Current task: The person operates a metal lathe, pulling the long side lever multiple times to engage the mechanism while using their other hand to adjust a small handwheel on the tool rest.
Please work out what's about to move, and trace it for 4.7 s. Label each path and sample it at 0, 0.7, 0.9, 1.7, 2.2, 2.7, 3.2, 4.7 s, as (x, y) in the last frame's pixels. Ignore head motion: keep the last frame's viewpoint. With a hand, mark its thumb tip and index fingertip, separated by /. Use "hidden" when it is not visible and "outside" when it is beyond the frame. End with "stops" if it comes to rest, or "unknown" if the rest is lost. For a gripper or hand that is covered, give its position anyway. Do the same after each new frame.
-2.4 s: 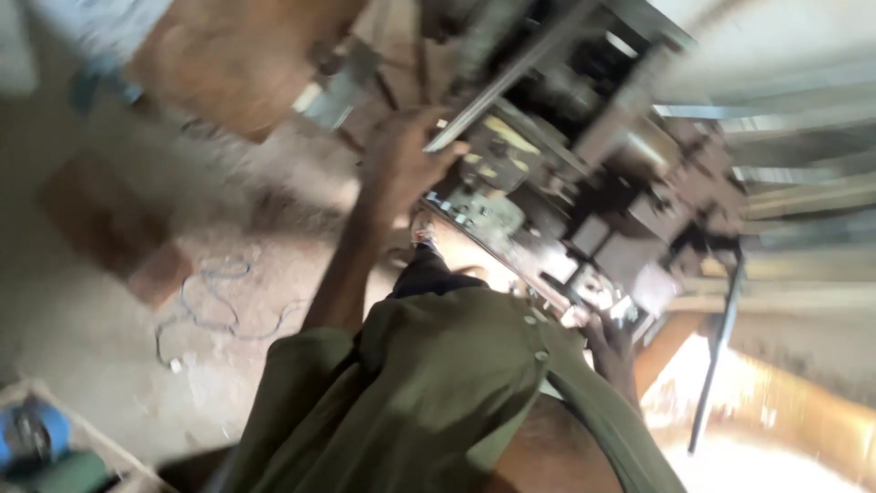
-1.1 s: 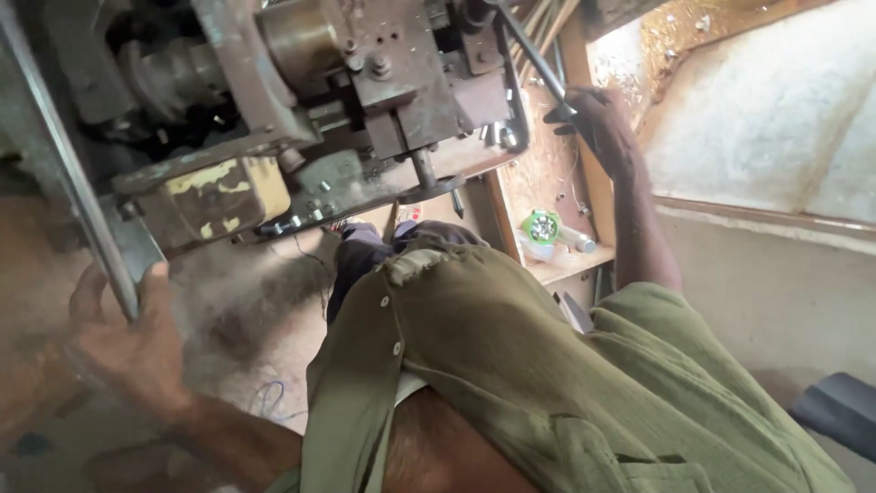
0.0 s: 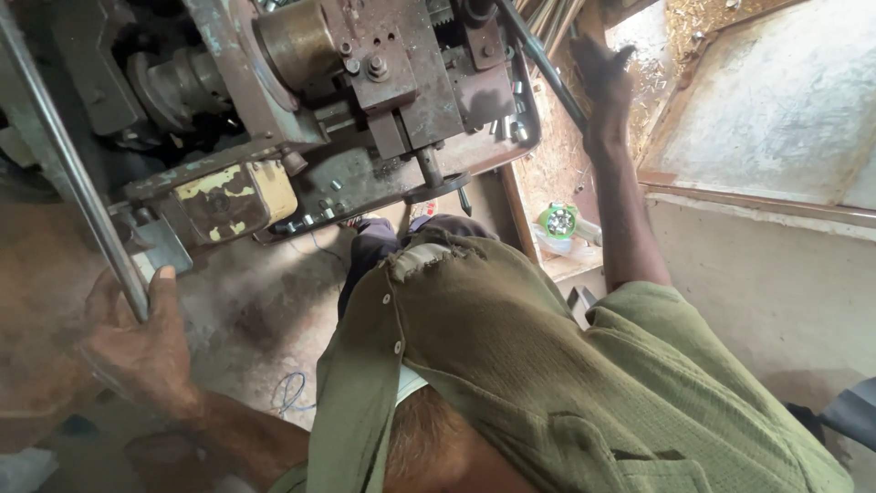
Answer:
long steel lathe lever with red thread: (66, 153) (65, 147) (70, 147) (83, 160) (88, 162) (79, 170) (84, 171) (128, 197)
steel feed lever with round hub: (554, 82) (519, 27) (519, 27) (519, 27) (519, 27) (576, 120) (585, 120) (574, 101)
left hand: (169, 282)/(135, 269) (176, 278)/(136, 268) (179, 278)/(134, 265) (181, 281)/(145, 273) (179, 284)/(143, 276) (176, 287)/(132, 273) (182, 291)/(147, 281) (188, 273)/(125, 266)
right hand: (632, 55)/(586, 36) outside/(523, 39) (553, 5)/(532, 25) (609, 13)/(547, 30) (563, 22)/(533, 28) (512, 39)/(526, 25) (531, 44)/(540, 46) (521, 68)/(544, 52)

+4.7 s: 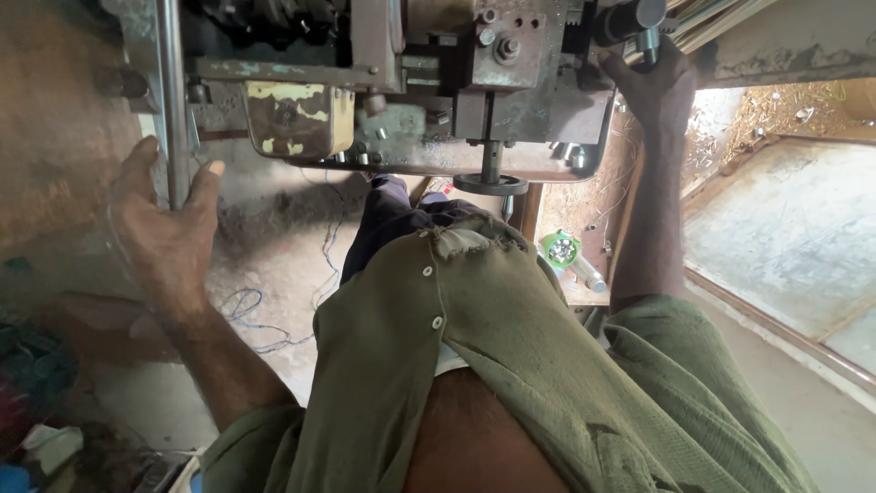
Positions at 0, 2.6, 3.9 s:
long steel lathe lever with red thread: (171, 68) hidden (167, 86)
steel feed lever with round hub: (654, 110) hidden (660, 177)
left hand: (218, 172)/(149, 145) (207, 118)/(208, 108) (171, 229)/(167, 228)
right hand: (610, 58)/(636, 48) (657, 98)/(671, 99) (628, 150)/(653, 156)

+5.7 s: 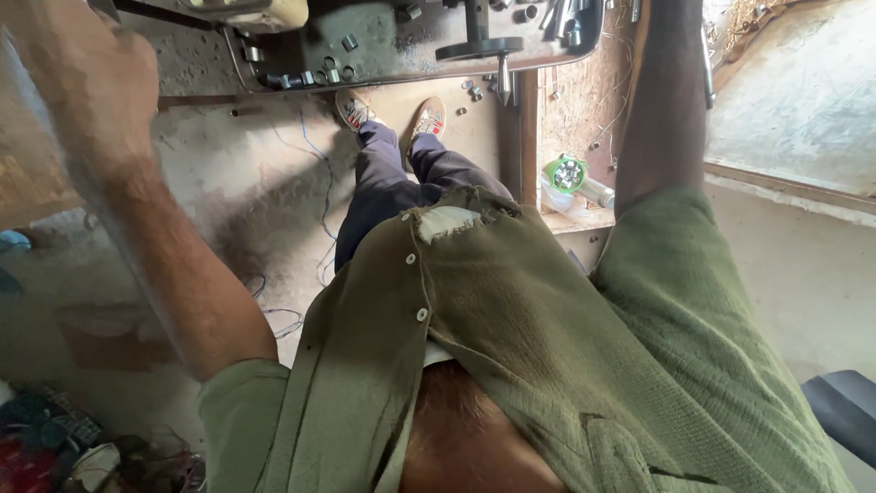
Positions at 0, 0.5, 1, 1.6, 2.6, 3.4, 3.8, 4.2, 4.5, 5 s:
long steel lathe lever with red thread: hidden hidden (61, 79) (83, 178) (82, 186) (137, 108) hidden hidden hidden (147, 109)
steel feed lever with round hub: hidden hidden hidden (713, 128) (700, 116) (748, 108) (748, 102) (748, 96) (747, 89) (725, 79)
left hand: (104, 55)/outside (89, 50)/outside (142, 210)/(123, 201) (188, 351)/(188, 363) (176, 337)/(177, 348) (184, 155)/(105, 97) (183, 103)/(136, 72) (191, 97)/(147, 71) (217, 168)/(121, 98) (227, 221)/(156, 193)

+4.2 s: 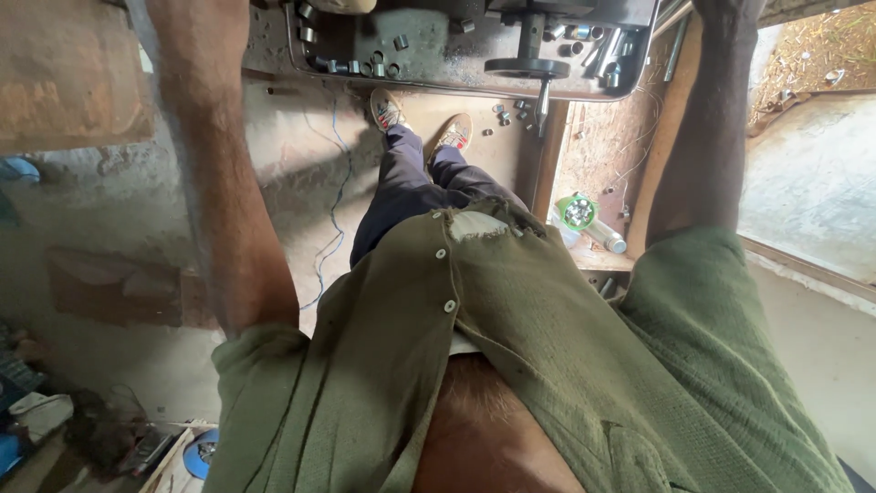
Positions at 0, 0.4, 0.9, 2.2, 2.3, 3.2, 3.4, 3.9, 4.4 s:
steel feed lever with round hub: (733, 86) (732, 75) (713, 64) (713, 64) (713, 64) (685, 56) (699, 63) stops
left hand: (232, 3)/outside (246, 70)/outside (253, 98)/(196, 57) (252, 99)/(195, 59) (245, 95)/(192, 58) (179, 91)/(136, 64) (181, 92)/(151, 85) (177, 100)/(142, 85) (179, 99)/(157, 99)

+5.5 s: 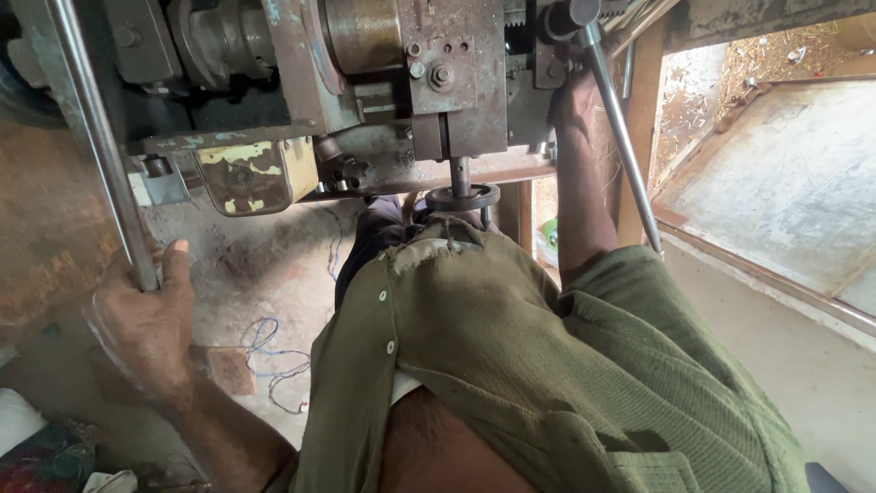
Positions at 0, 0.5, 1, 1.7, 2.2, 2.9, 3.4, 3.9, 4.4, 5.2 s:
long steel lathe lever with red thread: (99, 126) (103, 129) (97, 127) (72, 127) (75, 138) (75, 153) (101, 186) (134, 221) (169, 235) (145, 215)
steel feed lever with round hub: (620, 130) (620, 130) (620, 130) (620, 130) (620, 130) (620, 130) (636, 94) (648, 99) (644, 127) (622, 124)
left hand: (180, 256)/(158, 257) (182, 255)/(158, 251) (178, 253)/(157, 252) (171, 254)/(143, 247) (170, 252)/(139, 245) (157, 258)/(121, 243) (154, 248)/(132, 243) (170, 240)/(149, 232) (191, 222)/(166, 214) (180, 235)/(149, 212)
right hand: (620, 38)/(579, 27) outside outside (597, 16)/(577, 14) (592, 37)/(566, 33) (611, 104)/(648, 76) (608, 86)/(621, 100) (632, 101)/(642, 117) (624, 123)/(653, 129) (606, 127)/(635, 127)

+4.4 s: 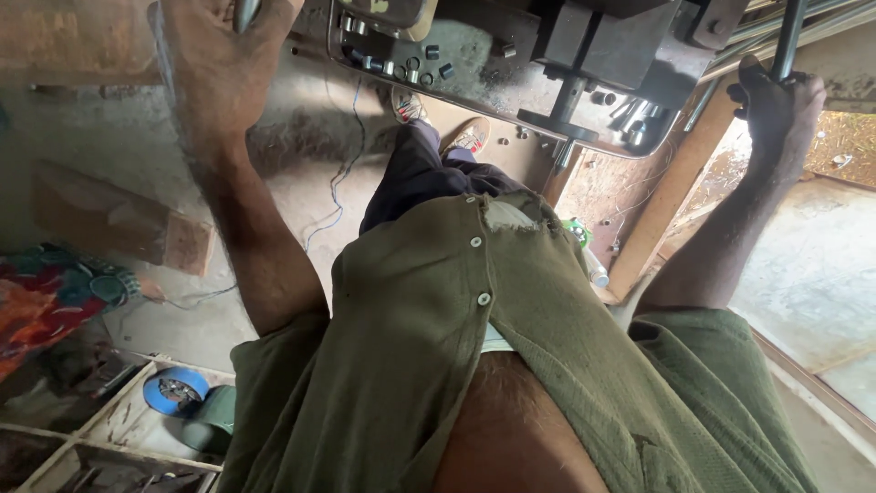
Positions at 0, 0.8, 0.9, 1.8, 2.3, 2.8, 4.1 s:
long steel lathe lever with red thread: (246, 10) outside outside outside outside outside outside
steel feed lever with round hub: (782, 66) (765, 56) (770, 56) (776, 51) (746, 106) stops
left hand: outside (267, 12)/outside (259, 12)/outside (248, 58)/outside (253, 64)/outside (233, 139)/(193, 46) (235, 168)/(174, 85)
right hand: (753, 60)/(769, 76) (734, 59)/(755, 69) (737, 56)/(746, 64) (739, 35)/(745, 41) (676, 10)/outside outside outside

